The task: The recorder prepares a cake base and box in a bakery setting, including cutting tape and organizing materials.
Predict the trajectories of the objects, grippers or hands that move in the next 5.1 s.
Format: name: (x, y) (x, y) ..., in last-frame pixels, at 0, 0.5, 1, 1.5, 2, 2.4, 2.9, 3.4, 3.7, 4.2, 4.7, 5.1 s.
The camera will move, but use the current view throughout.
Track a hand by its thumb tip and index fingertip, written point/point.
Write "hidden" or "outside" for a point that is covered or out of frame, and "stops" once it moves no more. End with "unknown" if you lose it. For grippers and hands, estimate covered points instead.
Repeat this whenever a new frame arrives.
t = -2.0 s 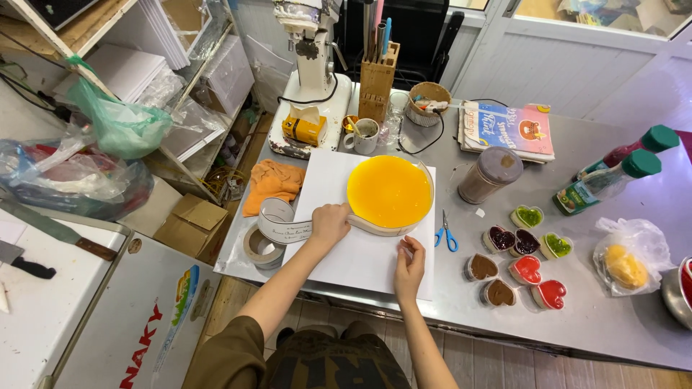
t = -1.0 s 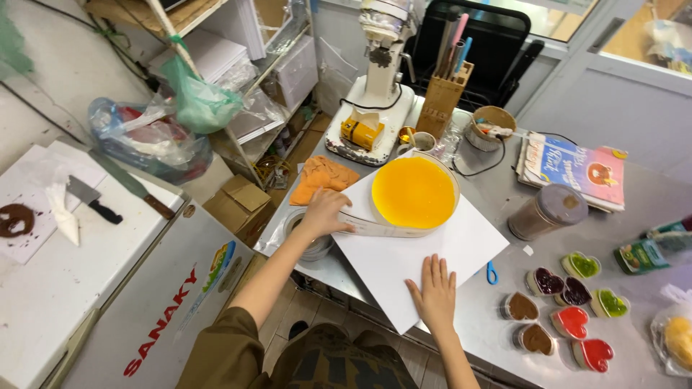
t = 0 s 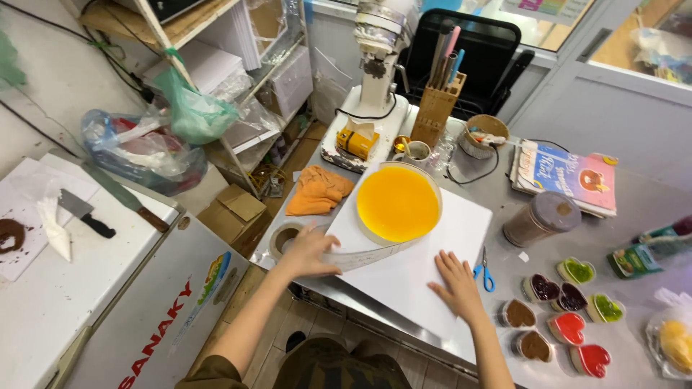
round yellow-glazed cake: (398, 203) (382, 207) (378, 220) (383, 232) (384, 238) (387, 228) stops
white square cake board: (405, 249) (404, 237) (402, 238) (400, 235) (391, 229) (392, 222) stops
blue-handled scissors: (484, 272) (484, 272) (484, 272) (484, 272) (472, 278) (465, 282) (457, 286) (445, 311) (442, 317) (363, 272) (350, 270) (353, 258)
printed clear cake collar strip: (355, 259) (350, 240) (343, 252) (348, 279) (355, 282) (349, 280) (356, 280) (358, 280) (362, 279) (358, 275) (357, 277) hidden
left hand: (336, 265)/(333, 243) (344, 236)/(340, 231) (331, 252)/(319, 246) (337, 281)/(321, 279) (342, 276)/(335, 270) (342, 283)/(336, 276) (346, 282)/(339, 275) (343, 283)/(339, 277) (346, 285)/(339, 279) (347, 281)/(340, 274) (350, 276)/(344, 272) (350, 275)/(343, 267)
right hand: (428, 283)/(440, 254) (425, 253)/(435, 238) (426, 255)/(446, 237) (429, 269)/(448, 247) (434, 259)/(440, 240) (462, 275)/(469, 266) (448, 287)/(465, 290) (437, 322)/(453, 319) (443, 334)/(454, 322) (386, 273)/(384, 269) (361, 257)/(363, 255) (355, 267)/(357, 259)

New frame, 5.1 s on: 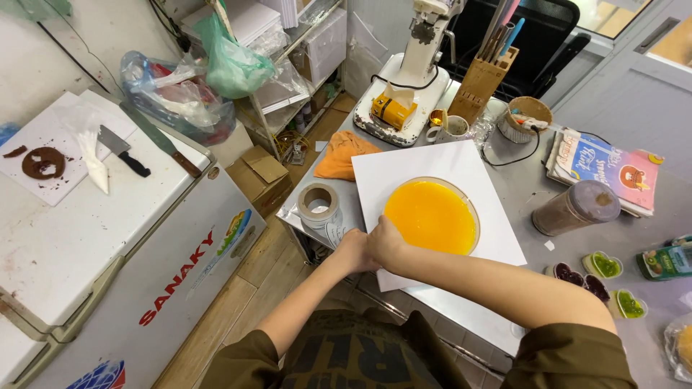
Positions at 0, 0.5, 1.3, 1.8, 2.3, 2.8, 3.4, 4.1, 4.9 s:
round yellow-glazed cake: (430, 217) (430, 217) (430, 217) (445, 242) (449, 233) (445, 223) (440, 222) (445, 217) (437, 216)
white square cake board: (435, 212) (435, 212) (435, 212) (436, 231) (447, 223) (449, 213) (448, 212) (455, 210) (448, 211)
blue-handled scissors: (393, 249) (396, 234) (512, 300) (519, 290) stops
printed clear cake collar strip: hidden hidden (419, 279) (418, 293) (412, 290) (398, 278) (394, 276) (397, 276) (389, 262)
left hand: (379, 261)/(373, 253) (377, 262)/(373, 245) (417, 274)/(392, 225) (373, 201)/(396, 191) (361, 238)/(363, 201) (358, 248)/(357, 213) (352, 216)/(359, 191) (352, 264)/(353, 225) (383, 262)/(380, 258)
right hand: (385, 254)/(387, 246) (383, 256)/(381, 252) (504, 300)/(513, 303) (503, 239)/(482, 222) (497, 255)/(475, 223) (486, 256)/(476, 226) (488, 258)/(478, 230) (483, 259)/(475, 233) (488, 260)/(480, 234)

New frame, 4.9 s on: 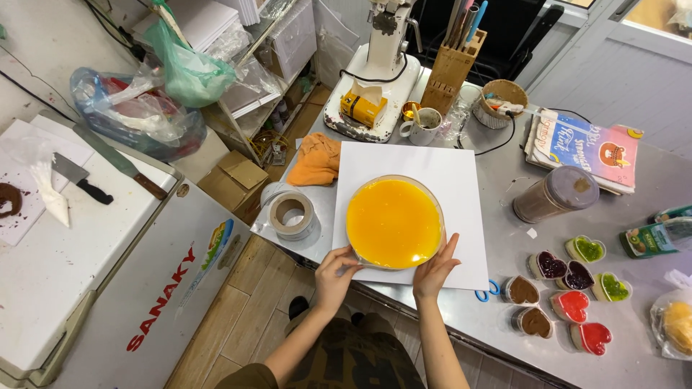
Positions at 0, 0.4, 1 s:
printed clear cake collar strip: (365, 266) (365, 265) (371, 280)
left hand: (359, 265)/(356, 262) (358, 255)/(344, 240) (370, 285)/(337, 225)
right hand: (461, 261)/(456, 234) (467, 270)/(467, 241) (434, 289)/(439, 277)

